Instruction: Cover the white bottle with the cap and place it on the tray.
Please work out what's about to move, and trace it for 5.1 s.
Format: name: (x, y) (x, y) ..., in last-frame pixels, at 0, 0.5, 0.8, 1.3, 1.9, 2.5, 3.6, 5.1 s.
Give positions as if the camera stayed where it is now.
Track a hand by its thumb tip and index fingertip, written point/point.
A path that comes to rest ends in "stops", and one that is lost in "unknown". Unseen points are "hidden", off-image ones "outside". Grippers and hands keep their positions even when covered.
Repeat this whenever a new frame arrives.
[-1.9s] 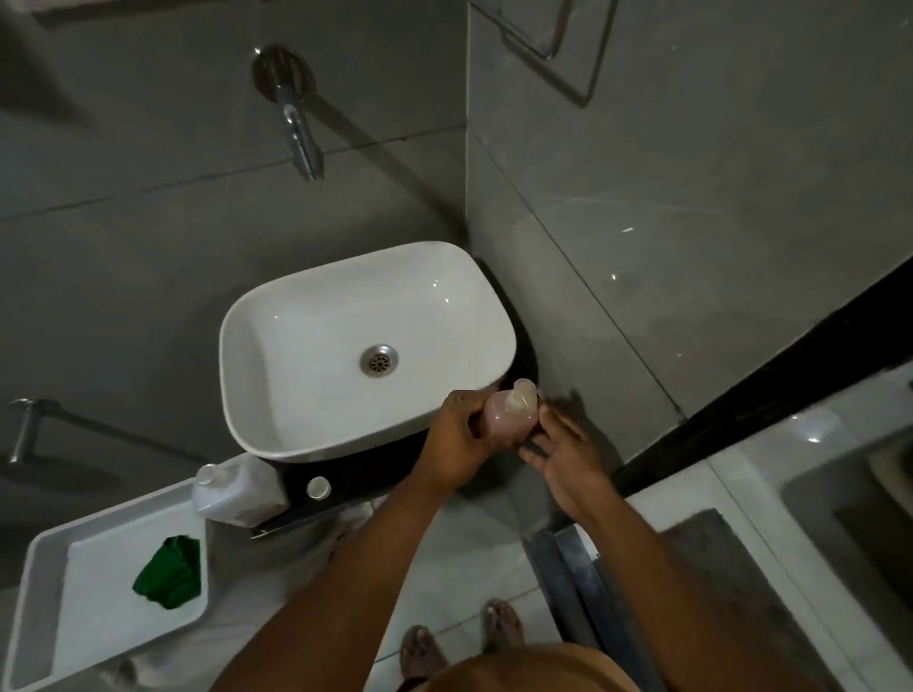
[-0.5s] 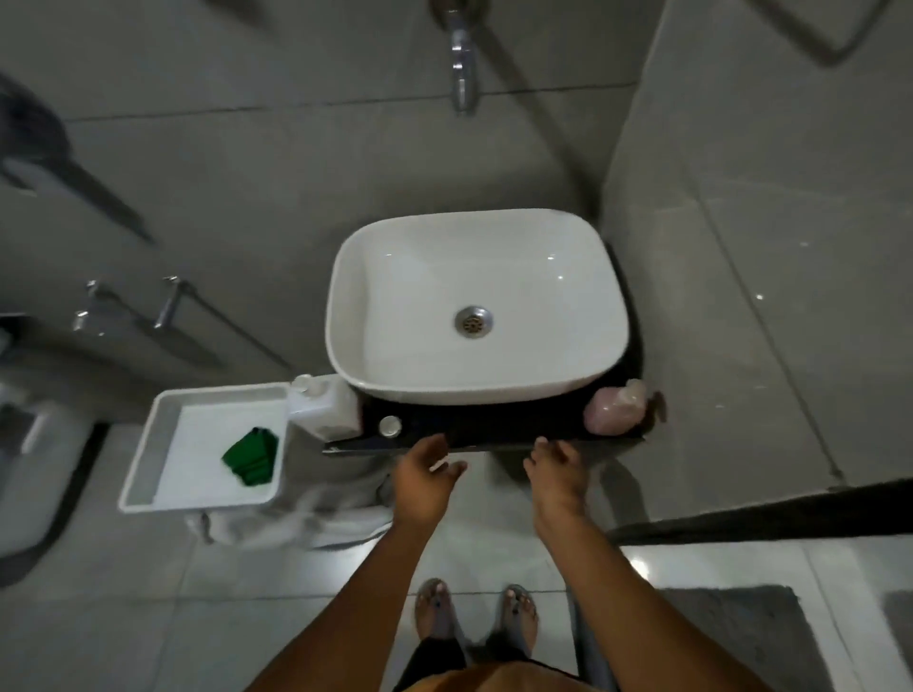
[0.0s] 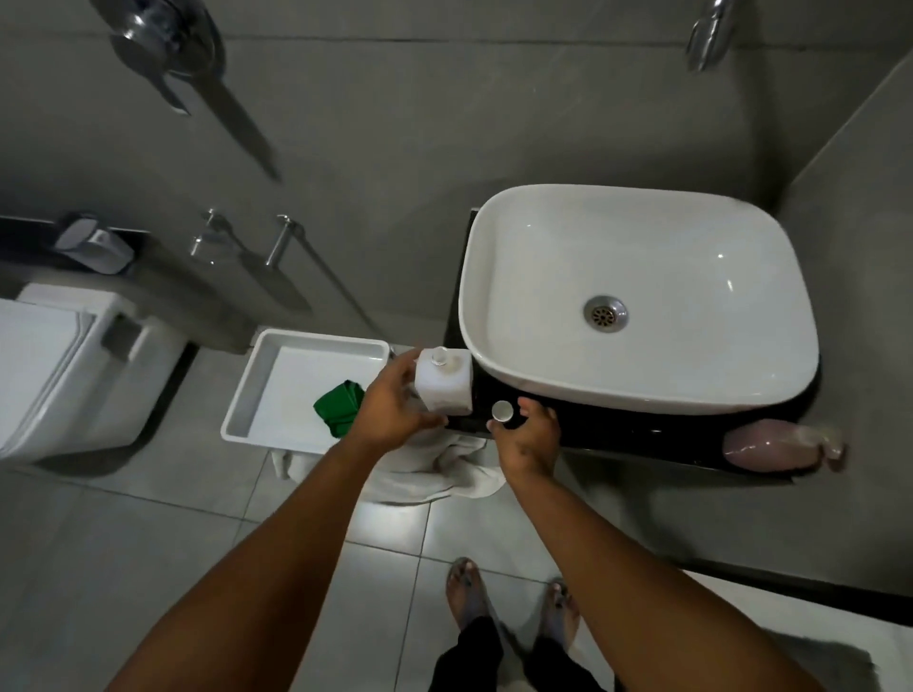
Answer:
white plastic bottle: (444, 381) (451, 380) (494, 352) (546, 328) (548, 323) (546, 325) (541, 308) (274, 400)
small white bottle cap: (502, 411) (503, 391) (559, 289) (575, 265) (587, 254) (583, 261) (545, 229) (240, 379)
left hand: (446, 428)/(430, 362) (459, 414)/(441, 359) (497, 389)/(486, 319) (552, 366)/(526, 281) (557, 354)/(527, 275) (559, 359)/(527, 280) (557, 345)/(530, 275) (228, 418)/(208, 400)
right hand: (486, 424)/(512, 404) (494, 414)/(499, 392) (566, 312)/(536, 274) (579, 275)/(540, 248) (545, 233)/(656, 220) (563, 260)/(606, 232) (598, 185)/(572, 236) (287, 384)/(293, 376)

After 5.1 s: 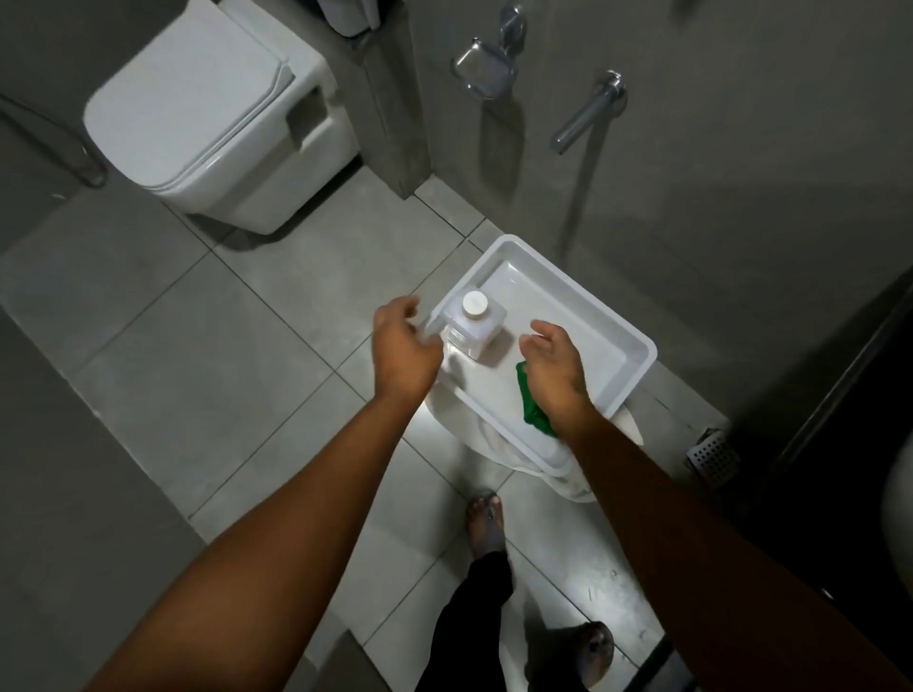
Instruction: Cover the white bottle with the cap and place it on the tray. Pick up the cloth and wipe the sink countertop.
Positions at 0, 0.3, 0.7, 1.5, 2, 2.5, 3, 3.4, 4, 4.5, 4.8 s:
green cloth: (532, 399) (541, 381) (539, 374) outside outside outside (834, 589) (807, 545) outside outside outside
left hand: (434, 340)/(421, 302) (495, 411)/(489, 382) (491, 413)/(484, 381) outside outside outside outside outside outside outside outside
right hand: (523, 341)/(528, 328) (516, 402)/(556, 355) (538, 403)/(544, 353) outside outside outside (816, 612)/(848, 582) (779, 562)/(809, 517) outside outside outside

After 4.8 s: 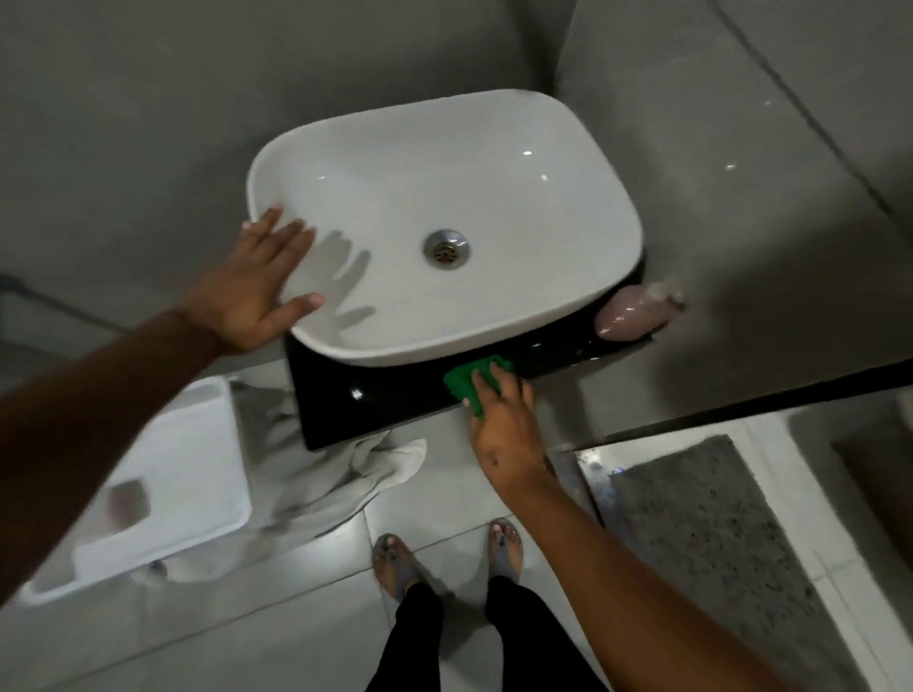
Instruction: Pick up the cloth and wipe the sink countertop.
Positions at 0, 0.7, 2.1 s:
green cloth: (475, 381) (322, 414) (162, 484)
left hand: (321, 292)/(305, 229) (314, 301)/(304, 238) (169, 540)/(146, 521)
right hand: (478, 410)/(478, 371) (334, 432)/(316, 398) (166, 508)/(164, 467)

